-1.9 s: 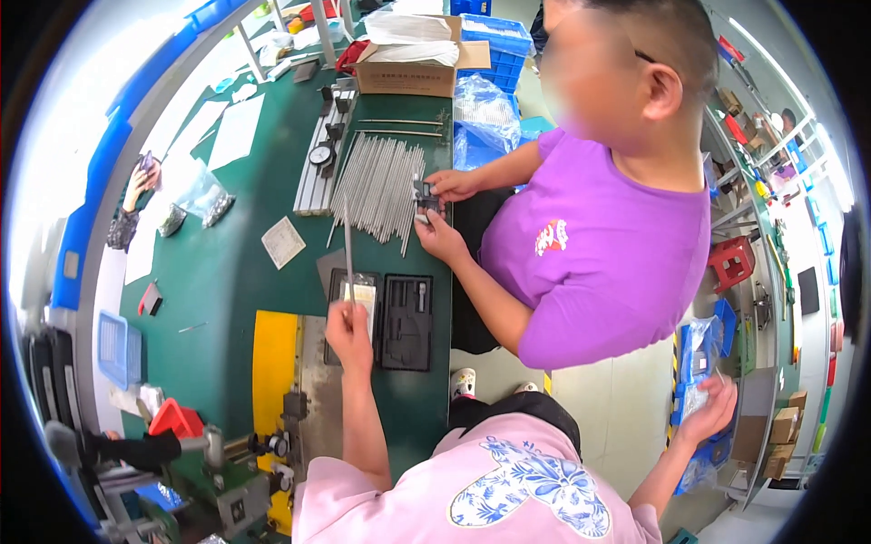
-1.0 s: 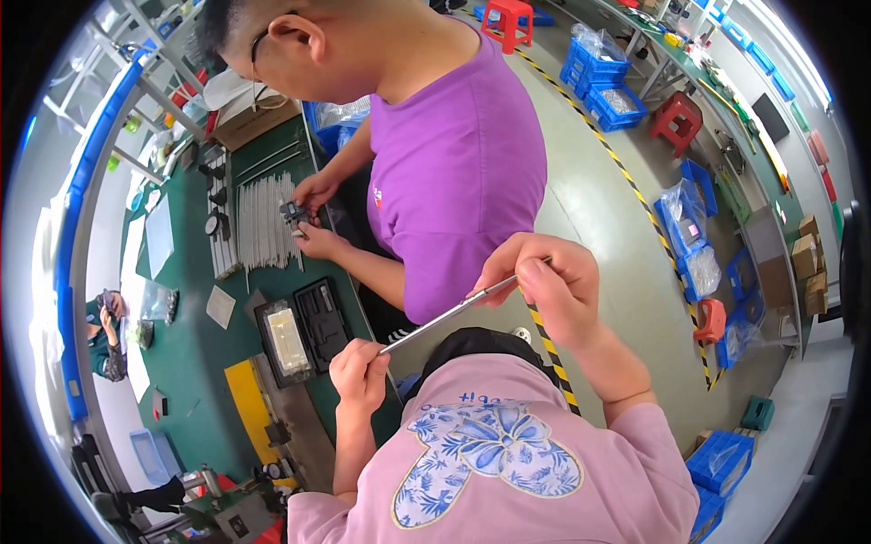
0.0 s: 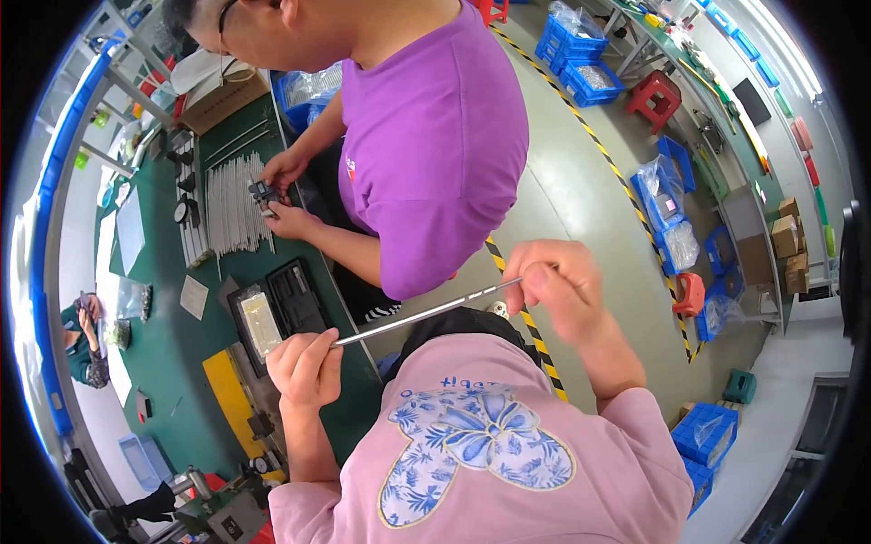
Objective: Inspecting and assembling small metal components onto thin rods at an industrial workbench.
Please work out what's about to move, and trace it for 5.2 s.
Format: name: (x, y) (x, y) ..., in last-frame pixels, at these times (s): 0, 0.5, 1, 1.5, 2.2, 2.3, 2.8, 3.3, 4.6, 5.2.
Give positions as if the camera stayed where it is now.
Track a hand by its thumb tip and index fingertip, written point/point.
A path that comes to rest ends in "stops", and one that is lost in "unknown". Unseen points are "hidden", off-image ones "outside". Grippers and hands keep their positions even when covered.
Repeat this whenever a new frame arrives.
thin metal gauge pin: (514, 282) (535, 281) (527, 280) (519, 277) (538, 282) (544, 287) (536, 294) (517, 311) (516, 291) (522, 282)
left hand: (337, 340)/(331, 331) (348, 338)/(341, 332) (351, 334)/(348, 330) (350, 334)/(343, 328) (344, 338)/(334, 337) (345, 339)/(334, 338) (344, 337)/(335, 335) (360, 342)/(359, 336) (349, 342)/(344, 338) (335, 345)/(326, 338)
right hand: (532, 270)/(530, 299) (563, 263)/(551, 280) (550, 261)/(533, 282) (538, 263)/(528, 282) (557, 265)/(540, 288) (561, 273)/(546, 294) (543, 284)/(543, 287) (515, 302)/(518, 302) (508, 289)/(513, 292) (533, 273)/(519, 282)

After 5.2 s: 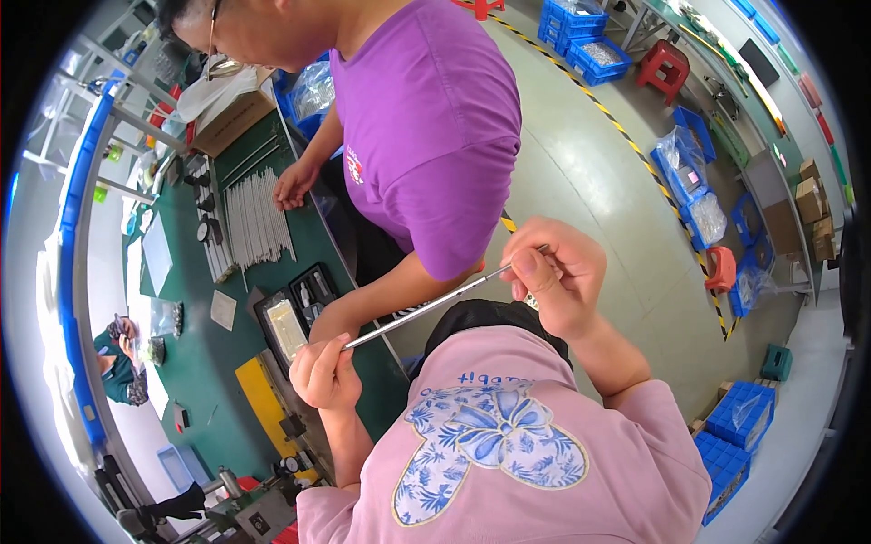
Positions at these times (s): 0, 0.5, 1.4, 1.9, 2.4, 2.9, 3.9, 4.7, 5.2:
long slotted metal rod: (406, 320) (244, 333) (282, 325) (298, 326) (315, 322) (315, 343) (376, 359) (361, 364) (358, 364)
thin metal gauge pin: (514, 265) (419, 326) (383, 328) (412, 316) hidden hidden (459, 274) (478, 261) (523, 217)
left hand: (347, 343)/(339, 337) (247, 335)/(252, 325) (281, 323)/(280, 313) (309, 320)/(314, 303) (329, 313)/(338, 286) (261, 340)/(259, 319) (405, 344)/(408, 321) (402, 343)/(410, 305) (398, 344)/(406, 311)
right hand: (523, 254)/(513, 265) (441, 321)/(431, 312) (400, 325)/(387, 319) (420, 316)/(410, 310) (425, 330)/(423, 327) (457, 344)/(451, 346) (456, 267)/(459, 266) (482, 250)/(476, 255) (534, 208)/(524, 214)

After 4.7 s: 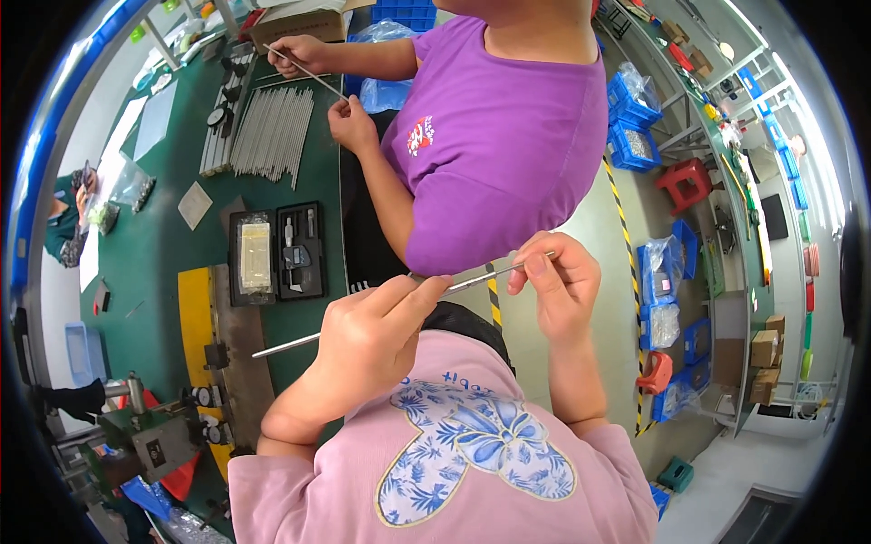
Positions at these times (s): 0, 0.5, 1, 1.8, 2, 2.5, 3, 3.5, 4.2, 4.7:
long slotted metal rod: (374, 316) (367, 315) (382, 311) (367, 310) (349, 313) (202, 173) (228, 154) stops
thin metal gauge pin: (523, 265) (576, 246) (520, 269) (497, 260) (491, 263) hidden hidden hidden hidden hidden
left hand: (408, 312)/(440, 278) (404, 311)/(433, 282) (414, 313)/(437, 286) (401, 314)/(426, 279) (408, 311)/(432, 270) (223, 181)/(225, 164) (252, 146)/(248, 136) (266, 145)/(265, 143) (271, 140)/(266, 142) (325, 270)/(316, 268)
right hand: (532, 257)/(521, 260) (589, 244)/(577, 245) (535, 259)/(522, 261) (508, 250)/(497, 258) (521, 249)/(511, 257) (622, 231)/(609, 241) (650, 341)/(640, 351) (650, 381)/(640, 393) (632, 379)/(624, 384) (610, 255)/(594, 246)

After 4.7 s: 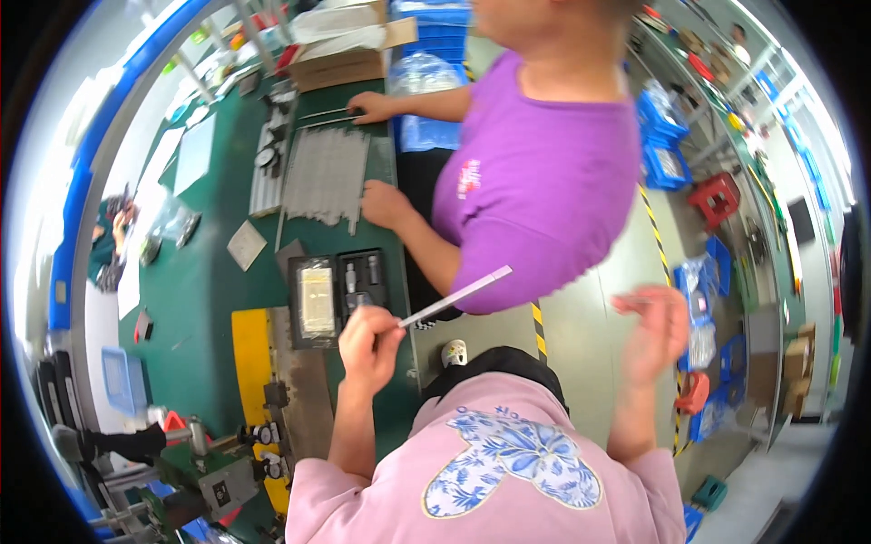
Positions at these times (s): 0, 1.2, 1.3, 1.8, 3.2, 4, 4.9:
thin metal gauge pin: hidden (619, 319) (619, 317) (624, 317) (621, 322) (637, 319) (472, 367)
long slotted metal rod: (446, 301) (501, 336) (501, 334) (503, 335) (509, 343) (297, 343) (334, 337)
left hand: (396, 324)/(389, 323) (445, 347)/(440, 344) (449, 346)/(443, 342) (454, 349)/(447, 345) (450, 358)/(450, 353) (334, 360)/(349, 364) unknown
right hand: (662, 302)/(649, 294) (621, 315)/(610, 319) (620, 313)/(610, 316) (631, 311)/(628, 313) (621, 320)/(613, 325) (649, 316)/(637, 314) (489, 364)/(486, 360)

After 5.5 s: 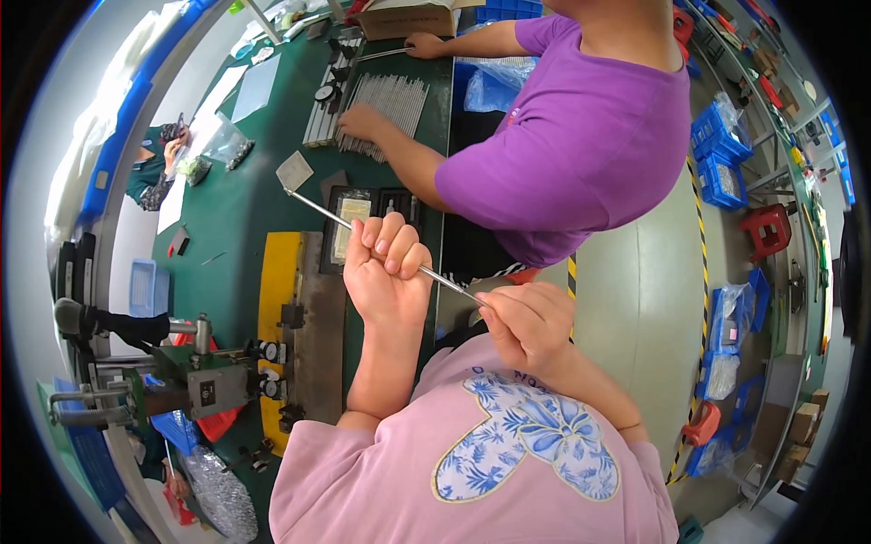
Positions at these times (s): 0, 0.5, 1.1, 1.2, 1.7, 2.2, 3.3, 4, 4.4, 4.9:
thin metal gauge pin: (486, 305) (542, 313) (580, 318) (588, 332) (621, 389) hidden (658, 255) (739, 281) (725, 276) (622, 265)
long slotted metal rod: (384, 248) (384, 243) (351, 134) (352, 129) (351, 119) hidden hidden hidden hidden hidden
long slotted metal rod: hidden hidden hidden hidden hidden hidden (565, 301) (671, 318) (654, 324) (552, 334)
left hand: (356, 216)/(366, 243) (365, 223)/(377, 246) (348, 161)/(346, 154) (349, 150)/(346, 144) (357, 141)/(356, 141) (403, 135)/(401, 135) (497, 326)/(496, 324) (606, 344)/(598, 342) (586, 359)/(579, 358) (500, 381)/(499, 379)
right hand: (488, 308)/(491, 301) (484, 307)/(490, 318) (584, 324)/(580, 343) (597, 343)/(592, 361) (624, 390)/(616, 406) (632, 398)/(623, 410) (672, 249)/(652, 248) (743, 278)/(730, 282) (723, 277)/(716, 281) (611, 272)/(611, 281)

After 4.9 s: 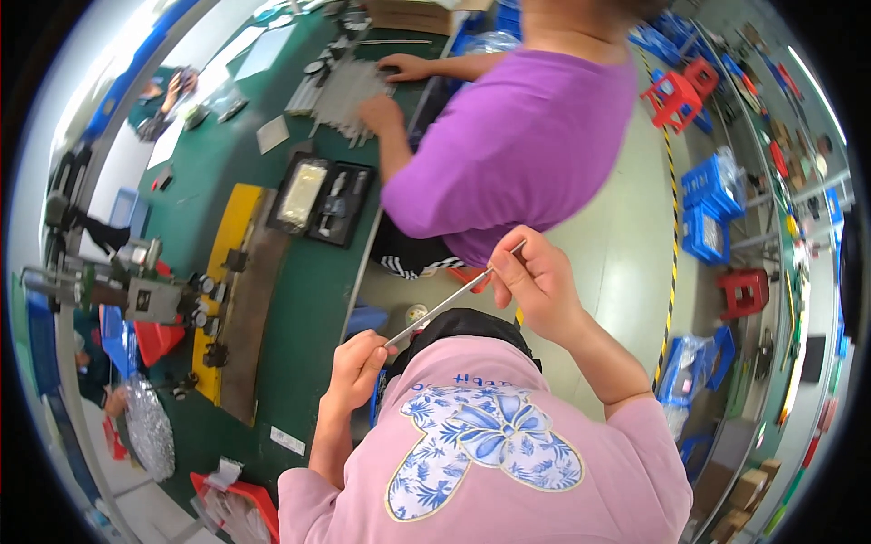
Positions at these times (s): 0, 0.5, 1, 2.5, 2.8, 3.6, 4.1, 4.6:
thin metal gauge pin: (513, 250) (358, 258) (352, 245) (362, 217) (358, 225) (362, 243) (374, 240) (307, 287)
long slotted metal rod: (435, 310) (341, 288) (330, 283) (339, 265) (332, 277) (339, 280) (339, 284) (302, 308)
left hand: (385, 349)/(387, 349) (340, 302)/(346, 305) (327, 297)/(331, 306) (326, 289)/(331, 304) (326, 296)/(331, 307) (331, 298)/(335, 311) (327, 302)/(332, 315) (293, 314)/(308, 333)
right hand: (497, 254)/(500, 265) (344, 262)/(354, 259) (338, 248)/(347, 257) (361, 212)/(359, 219) (360, 221)/(356, 225) (359, 236)/(359, 243) (376, 232)/(374, 240) (311, 297)/(310, 296)

